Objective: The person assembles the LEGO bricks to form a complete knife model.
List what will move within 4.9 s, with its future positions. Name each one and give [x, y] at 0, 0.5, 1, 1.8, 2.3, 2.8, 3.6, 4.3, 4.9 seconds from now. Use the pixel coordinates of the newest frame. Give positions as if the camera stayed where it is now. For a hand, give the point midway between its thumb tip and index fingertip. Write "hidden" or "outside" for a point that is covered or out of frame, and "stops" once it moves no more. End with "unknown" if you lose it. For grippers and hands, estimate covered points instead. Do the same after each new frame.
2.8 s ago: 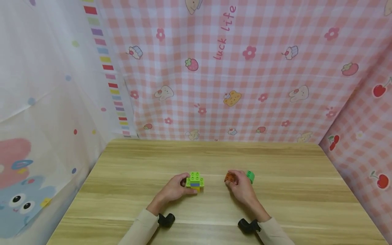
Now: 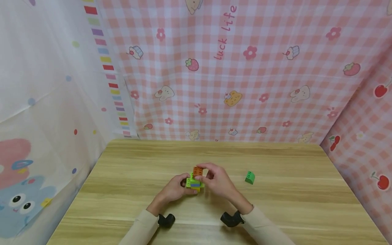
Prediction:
right hand: [195, 170] [193, 171] [192, 172] [192, 172] [192, 172] [193, 173] [193, 172] [197, 172] [222, 165]

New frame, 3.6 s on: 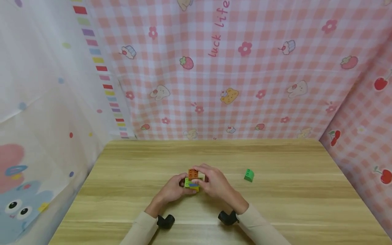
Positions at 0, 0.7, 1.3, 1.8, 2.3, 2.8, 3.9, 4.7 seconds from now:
green curved brick: [249, 176] [249, 176] [249, 176] [249, 176] [249, 176] [249, 174] [248, 174] [243, 166]
right hand: [190, 172] [194, 171] [220, 164] [239, 163] [246, 166] [244, 170] [245, 170] [239, 163]

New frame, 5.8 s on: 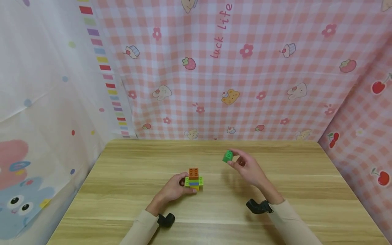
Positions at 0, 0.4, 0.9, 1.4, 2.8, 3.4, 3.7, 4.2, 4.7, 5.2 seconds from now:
green curved brick: [228, 157] [218, 156] [205, 160] [197, 166] [194, 168] stops
right hand: [225, 154] [216, 155] [204, 159] [196, 164] [192, 167] stops

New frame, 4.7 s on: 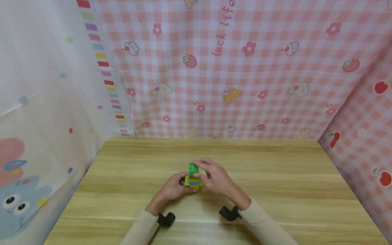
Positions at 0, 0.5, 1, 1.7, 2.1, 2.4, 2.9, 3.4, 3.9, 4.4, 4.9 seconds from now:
lime, blue and yellow brick assembly: [194, 183] [193, 183] [194, 183] [195, 185] [201, 183] [202, 182] [207, 180] [212, 180] [216, 180] stops
orange square brick: [194, 176] [193, 176] [193, 176] [197, 174] [203, 169] [206, 166] [209, 164] [214, 163] [216, 165] stops
green curved brick: [194, 169] [194, 169] [193, 169] [197, 165] [204, 160] [206, 159] [210, 157] [214, 157] [216, 159] stops
left hand: [194, 182] [195, 182] [195, 182] [196, 183] [199, 178] [200, 176] [205, 172] [210, 171] [214, 172] stops
right hand: [192, 167] [193, 167] [192, 167] [196, 166] [203, 162] [205, 161] [210, 160] [213, 162] stops

